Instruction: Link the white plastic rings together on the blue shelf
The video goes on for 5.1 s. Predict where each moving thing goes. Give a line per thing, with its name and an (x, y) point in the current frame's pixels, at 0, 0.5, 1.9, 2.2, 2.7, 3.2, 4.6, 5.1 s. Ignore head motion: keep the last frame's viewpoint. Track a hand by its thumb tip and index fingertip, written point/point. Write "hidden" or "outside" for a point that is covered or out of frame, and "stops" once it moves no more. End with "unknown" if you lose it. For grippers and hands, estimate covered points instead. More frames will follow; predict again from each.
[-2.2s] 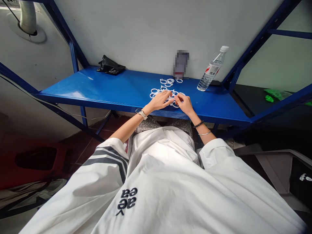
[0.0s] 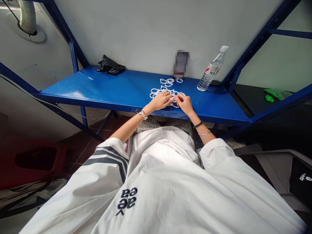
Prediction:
white plastic ring: (179, 81) (179, 81) (180, 81) (181, 85) (180, 90) (174, 97) stops
white plastic ring: (174, 98) (182, 97) (183, 99) (183, 99) (183, 99) hidden hidden hidden
left hand: (174, 100)/(171, 102) (168, 94)/(168, 95) (168, 101)/(170, 101) (169, 101)/(170, 100) (173, 101)/(170, 99) (174, 99)/(170, 100) (171, 95)/(170, 99) (171, 95)/(171, 97)
right hand: (174, 96)/(178, 103) (181, 88)/(181, 95) (179, 85)/(179, 80) (179, 86)/(179, 86) (177, 83)/(179, 89) (174, 94)/(174, 102) (170, 98)/(170, 91) (169, 98)/(170, 93)

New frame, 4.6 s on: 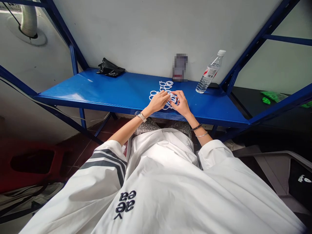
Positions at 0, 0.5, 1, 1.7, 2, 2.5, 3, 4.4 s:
right hand: (169, 100)/(169, 93) (168, 100)/(169, 95) (167, 101)/(169, 95) (167, 101)/(169, 94) (167, 102)/(169, 96) (167, 102)/(171, 103) (168, 102)/(171, 105) (173, 98)/(170, 101)

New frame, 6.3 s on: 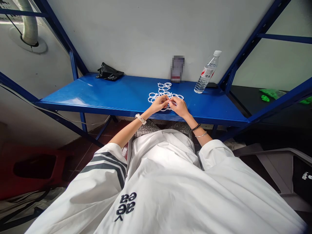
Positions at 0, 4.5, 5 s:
white plastic ring: (171, 100) (178, 96) (172, 99)
right hand: (168, 101)/(170, 104) (174, 95)/(173, 98) (169, 99)/(170, 101)

